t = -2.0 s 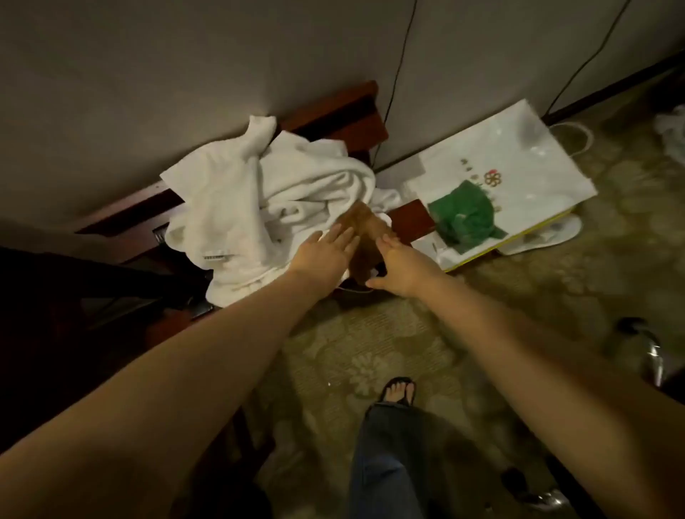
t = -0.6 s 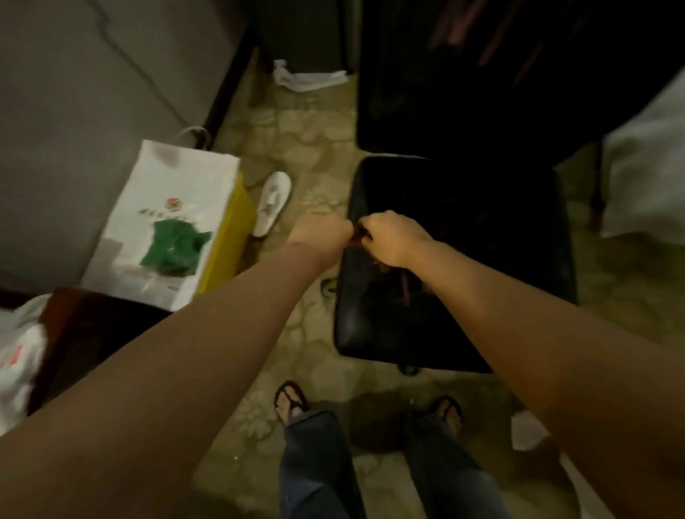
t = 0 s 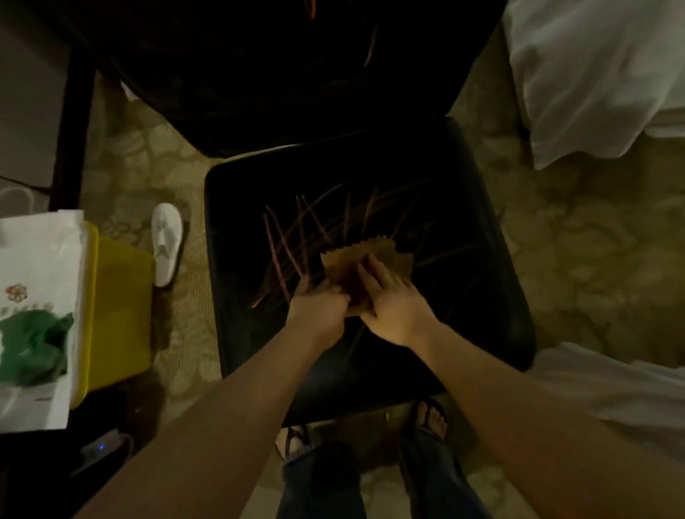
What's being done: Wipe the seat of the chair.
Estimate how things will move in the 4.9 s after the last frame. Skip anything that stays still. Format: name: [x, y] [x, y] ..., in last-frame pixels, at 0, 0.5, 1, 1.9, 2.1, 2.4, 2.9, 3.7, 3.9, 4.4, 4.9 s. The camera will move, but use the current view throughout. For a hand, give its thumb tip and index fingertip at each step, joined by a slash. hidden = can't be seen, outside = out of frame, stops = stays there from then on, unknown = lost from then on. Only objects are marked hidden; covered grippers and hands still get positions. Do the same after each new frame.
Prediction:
brown rag: [362, 270] [338, 253] [367, 252] [371, 245] [358, 207] [287, 268] [357, 205] [300, 202] [279, 202] [270, 258] [278, 350]
left hand: [340, 310]/[354, 293] [258, 239]/[250, 204] [255, 231]/[245, 203] [269, 230]/[247, 208] [270, 229]/[248, 209] [265, 231]/[249, 210] [265, 259]/[249, 232] [261, 319]/[230, 250] [232, 285]/[224, 247] [240, 260]/[231, 236] [242, 277]/[234, 248]
right hand: [356, 305]/[358, 260] [289, 263]/[308, 229] [343, 271]/[353, 233] [353, 269]/[355, 234] [332, 210]/[351, 178] [266, 292]/[269, 259] [335, 205]/[347, 177] [281, 211]/[284, 182] [257, 216]/[261, 190] [251, 288]/[238, 259] [279, 384]/[262, 357]

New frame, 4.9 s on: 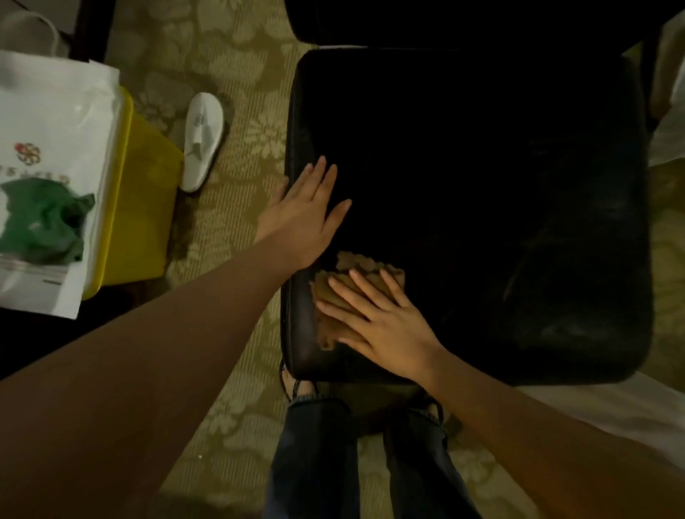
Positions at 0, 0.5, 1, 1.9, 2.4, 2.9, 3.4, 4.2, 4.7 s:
brown rag: [353, 296] [418, 259] [593, 297] [529, 303] [603, 252] [628, 229] [617, 214] [525, 127] [553, 102]
left hand: [342, 199]/[333, 160] [377, 219]/[354, 178] [434, 233]/[410, 187] [514, 224]/[470, 184] [507, 213]/[470, 176] [489, 195]/[467, 159] [482, 191]/[466, 156] [483, 184]/[467, 104] [463, 208]/[448, 100]
right hand: [347, 334]/[330, 299] [379, 275]/[393, 246] [555, 307]/[578, 274] [496, 305]/[512, 277] [567, 256]/[588, 225] [593, 222]/[631, 196] [585, 216]/[612, 185] [493, 139]/[499, 106] [507, 95]/[534, 68]

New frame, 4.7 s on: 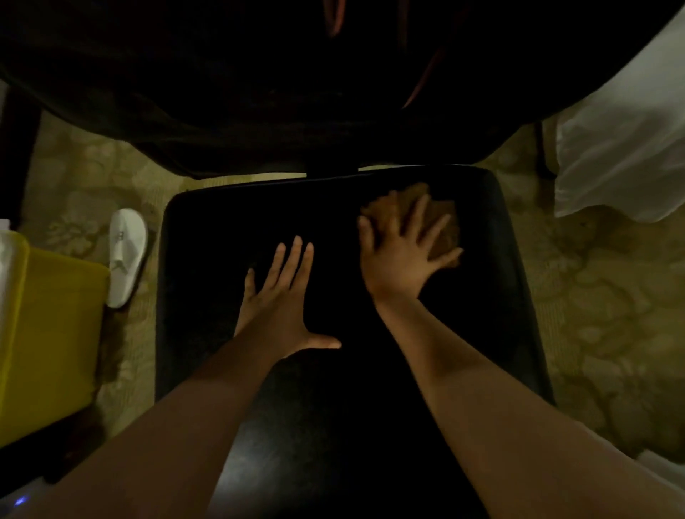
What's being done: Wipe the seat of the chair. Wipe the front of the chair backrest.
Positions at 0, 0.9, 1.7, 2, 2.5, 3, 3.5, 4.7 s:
brown rag: [412, 222] [228, 255] [179, 429] [244, 275] [354, 267] [306, 285] hidden hidden
left hand: [343, 342]/[305, 239] [244, 356]/[200, 281] [166, 311]/[171, 271] [182, 305]/[180, 272] [208, 304]/[200, 273] [227, 250]/[220, 200] unknown
right hand: [366, 222]/[389, 191] [194, 288]/[194, 255] [184, 457]/[164, 428] [214, 315]/[210, 282] [329, 294]/[337, 255] [302, 322]/[287, 273] unknown

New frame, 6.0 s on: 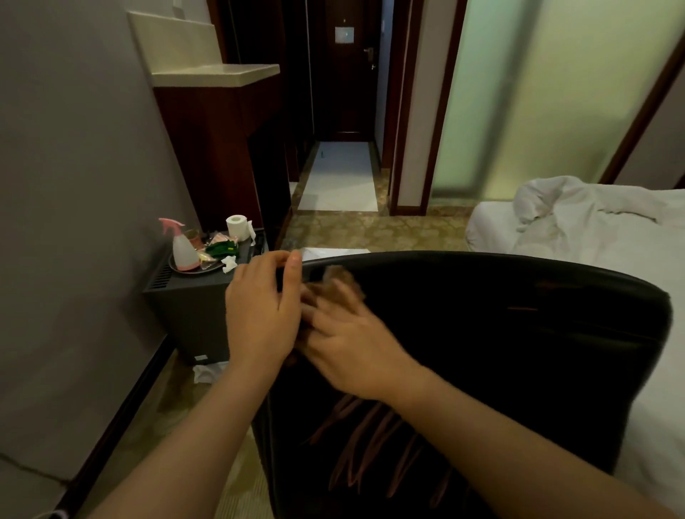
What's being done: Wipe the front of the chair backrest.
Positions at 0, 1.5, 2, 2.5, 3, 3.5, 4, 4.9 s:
brown rag: [330, 296] [593, 323] [652, 334] [658, 337] [606, 283] [592, 278] [649, 288] [334, 418]
left hand: [291, 253]/[295, 254] [482, 244]/[448, 250] [470, 250]/[437, 249] [496, 257]/[461, 254] [494, 251]/[461, 256] [499, 243]/[467, 257] [501, 241]/[471, 250] [327, 353]/[332, 323]
right hand: [306, 342]/[294, 328] [589, 322]/[574, 322] [680, 328]/[641, 323] outside/[645, 328] [612, 285]/[597, 267] [547, 287]/[592, 253] [618, 293]/[623, 274] [299, 452]/[289, 424]

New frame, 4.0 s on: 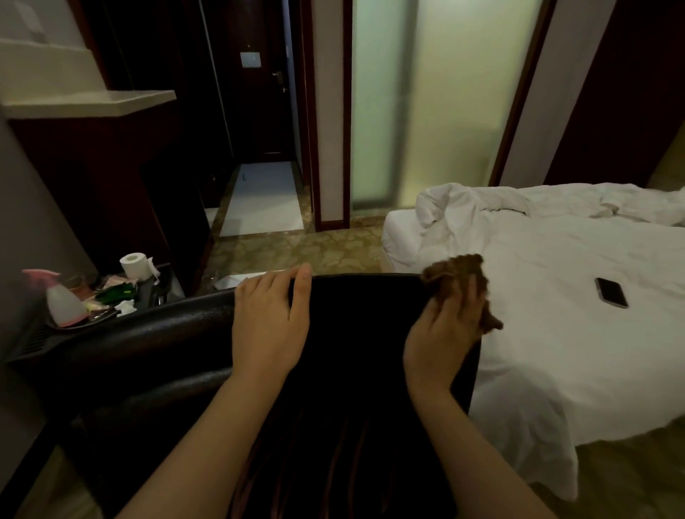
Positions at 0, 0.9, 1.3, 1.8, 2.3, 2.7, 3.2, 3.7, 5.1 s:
brown rag: [461, 287] [202, 473] [280, 398] [346, 410] [391, 416] [411, 402] [418, 389] [381, 424] [369, 496]
left hand: [306, 269]/[309, 274] [152, 412]/[171, 373] [148, 418]/[161, 378] [175, 429]/[179, 381] [186, 424]/[190, 380] [307, 410]/[307, 365] [330, 398]/[318, 350] [324, 397]/[314, 350] [223, 469]/[218, 419]
right hand: [437, 296]/[447, 276] outside/[146, 494] [241, 424]/[267, 382] [314, 420]/[338, 386] [362, 432]/[379, 396] [393, 431]/[391, 389] [403, 416]/[397, 383] [389, 444]/[361, 423] [347, 518]/[344, 482]

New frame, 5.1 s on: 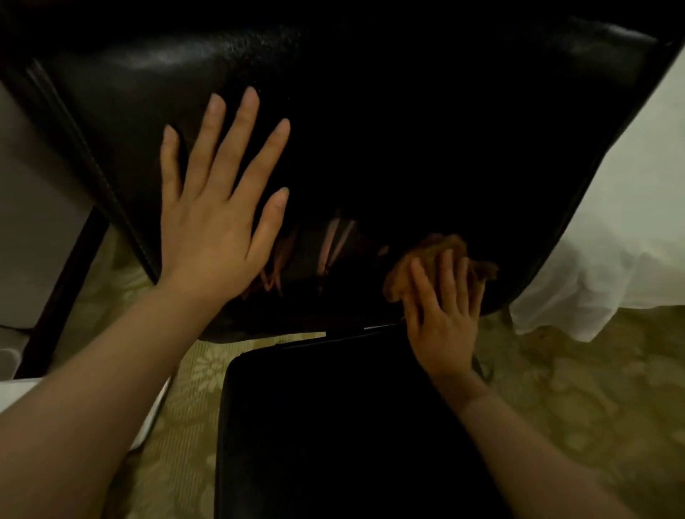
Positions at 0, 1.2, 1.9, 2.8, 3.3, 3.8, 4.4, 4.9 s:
brown rag: [439, 271] [413, 318] [342, 279] [332, 216] [349, 183] [314, 111] [258, 133] [78, 116]
left hand: [282, 178]/[276, 111] [302, 189]/[284, 116] [233, 181]/[224, 115] [233, 188]/[228, 122] [220, 193]/[207, 107] [132, 166]/[111, 84] [82, 156]/[71, 74] outside
right hand: [406, 288]/[412, 252] [374, 311]/[406, 290] [320, 300]/[328, 262] [301, 251]/[308, 205] [294, 205]/[329, 150] [283, 168]/[273, 95] [234, 189]/[219, 116] [55, 174]/[27, 116]

